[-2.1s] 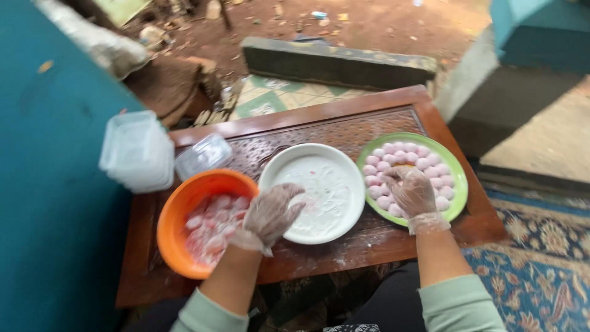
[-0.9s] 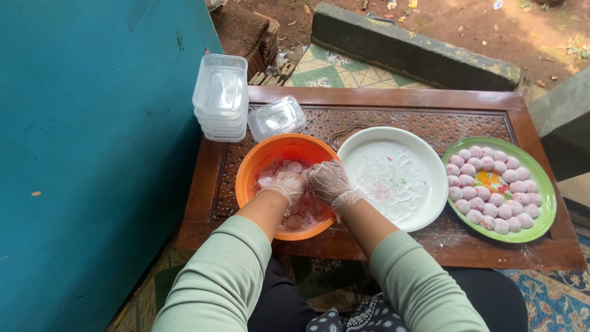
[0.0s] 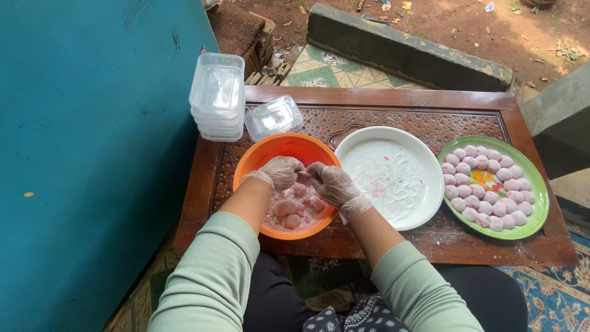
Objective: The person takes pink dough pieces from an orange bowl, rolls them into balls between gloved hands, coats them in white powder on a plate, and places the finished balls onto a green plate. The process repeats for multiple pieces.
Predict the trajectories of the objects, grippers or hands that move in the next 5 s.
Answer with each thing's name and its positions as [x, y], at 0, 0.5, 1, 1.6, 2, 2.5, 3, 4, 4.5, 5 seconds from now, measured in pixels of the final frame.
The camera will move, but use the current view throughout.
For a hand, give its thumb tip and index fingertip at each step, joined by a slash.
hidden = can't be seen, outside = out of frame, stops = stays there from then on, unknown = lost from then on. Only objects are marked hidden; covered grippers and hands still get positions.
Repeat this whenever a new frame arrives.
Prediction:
pink dough piece: [303, 172] [304, 168] [305, 164] [302, 168] [299, 162] [302, 162] [306, 162] [302, 164] [319, 158] [339, 167]
left hand: [297, 176]/[304, 178] [291, 177]/[295, 172] [310, 175]/[306, 164] [319, 176]/[313, 167] [295, 150]/[299, 161] [302, 147]/[304, 170] [310, 158]/[310, 167] [306, 167]/[307, 166] [320, 183]/[319, 171] [339, 166]/[343, 172]
right hand: [308, 182]/[308, 174] [317, 186]/[316, 192] [308, 160]/[309, 157] [301, 171]/[297, 169] [293, 166]/[302, 179] [304, 163]/[300, 166] [299, 159]/[296, 163] [295, 167]/[298, 158] [325, 154]/[318, 164] [330, 165]/[332, 168]

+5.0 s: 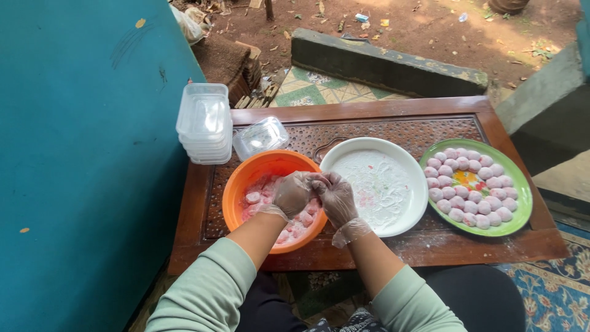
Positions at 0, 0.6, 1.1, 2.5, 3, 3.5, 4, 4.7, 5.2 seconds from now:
pink dough piece: [318, 180] [393, 189] [419, 191] [405, 206] [412, 208] [422, 204] [421, 196] [416, 183] [414, 188]
left hand: [317, 179]/[321, 184] [401, 189]/[388, 187] [436, 194]/[439, 191] [396, 182]/[406, 190] [414, 185]/[412, 204] [405, 179]/[410, 198] [423, 197]/[412, 196] [420, 178]/[409, 175] [409, 195]/[404, 188]
right hand: [310, 179]/[312, 182] [403, 181]/[393, 187] [402, 190]/[398, 189] [413, 188]/[405, 199] [419, 182]/[413, 194] [434, 177]/[426, 190] [422, 183]/[423, 178] [415, 184]/[414, 185] [432, 176]/[431, 178]

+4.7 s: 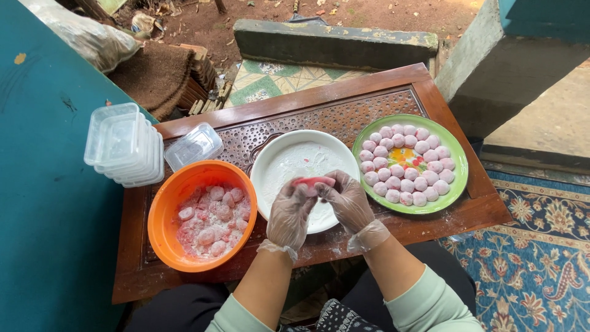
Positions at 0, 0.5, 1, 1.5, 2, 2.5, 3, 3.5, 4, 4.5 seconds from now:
left hand: [307, 180]/[304, 175] [314, 194]/[309, 187] [292, 180]/[295, 190] [310, 184]/[311, 173] [312, 183]/[311, 183] [304, 188]/[307, 189] [298, 184]/[298, 191] [320, 185]/[317, 178] [298, 175]/[311, 180] [336, 205]/[323, 183]
right hand: [314, 183]/[319, 182] [332, 171]/[332, 173] [353, 160]/[347, 164] [306, 193]/[304, 192] [316, 184]/[320, 182] [312, 189]/[312, 188] [333, 176]/[330, 177] [328, 177]/[337, 168] [308, 190]/[311, 175] [314, 194]/[316, 188]

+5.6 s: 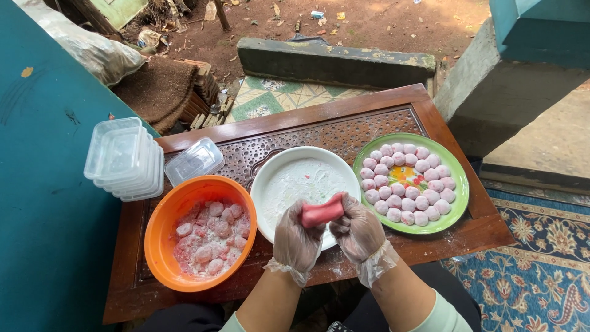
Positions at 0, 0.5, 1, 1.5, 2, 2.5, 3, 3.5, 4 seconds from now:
pink dough piece: [322, 213] [333, 201] [319, 207] [319, 203] [320, 207] [324, 207] [324, 205] [304, 200] [329, 197]
left hand: [304, 201]/[305, 209] [329, 202]/[333, 197] [320, 208]/[326, 198] [332, 208]/[328, 199] [318, 211]/[317, 209] [306, 205]/[310, 205] [311, 197]/[317, 199] [297, 197]/[304, 193] [310, 199]/[300, 182]
right hand: [343, 191]/[340, 201] [327, 195]/[336, 192] [324, 202]/[321, 192] [319, 203]/[320, 188] [321, 202]/[318, 204] [341, 191]/[333, 197] [335, 191]/[343, 191] [324, 202]/[319, 197] [334, 192]/[330, 185]

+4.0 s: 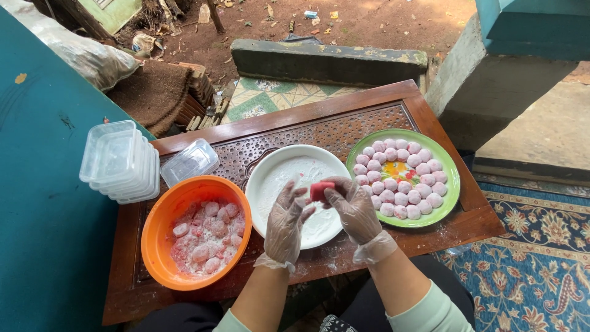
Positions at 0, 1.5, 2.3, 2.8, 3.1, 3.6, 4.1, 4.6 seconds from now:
pink dough piece: [321, 192] [315, 192] [323, 191] [311, 201] [312, 200] [312, 205] stops
left hand: [301, 194]/[292, 178] [306, 195]/[309, 195] [280, 198]/[302, 177] [317, 198]/[316, 190] [324, 203]/[318, 198] [323, 210]/[315, 200] [306, 204]/[306, 205] [295, 199]/[298, 211]
right hand: [325, 187]/[322, 181] [329, 183]/[324, 178] [322, 196]/[316, 190] [313, 197]/[306, 194] [311, 204]/[307, 196] [305, 202]/[304, 203] [322, 189]/[318, 194] [330, 187]/[320, 196]

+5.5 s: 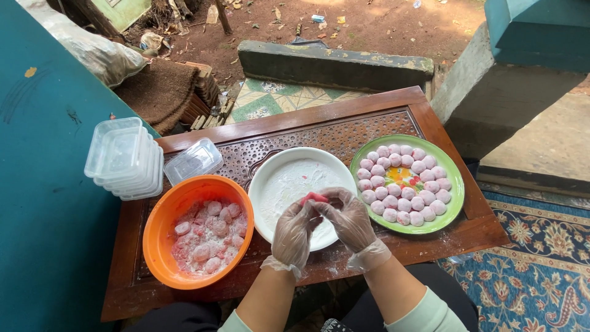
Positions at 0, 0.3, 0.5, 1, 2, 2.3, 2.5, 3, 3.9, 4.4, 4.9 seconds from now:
pink dough piece: [314, 198] [325, 197] [319, 203] [318, 204] [314, 193] [306, 199] [317, 208] [328, 206] [336, 202] [329, 210] [317, 211]
left hand: [307, 198]/[315, 195] [293, 191]/[293, 181] [324, 208]/[321, 197] [310, 206]/[310, 208] [323, 202]/[320, 190] [301, 194]/[306, 192] [312, 198]/[316, 197] [333, 209]/[328, 202] [335, 218]/[339, 201] [323, 212]/[330, 216] [319, 207]/[319, 209]
right hand: [312, 202]/[318, 193] [325, 190]/[324, 189] [322, 196]/[321, 196] [324, 200]/[321, 195] [319, 201]/[316, 197] [323, 204]/[323, 190] [314, 222]/[314, 192] [316, 209]/[319, 196] [330, 207]/[327, 194] [318, 219]/[319, 200] [325, 225]/[327, 182]

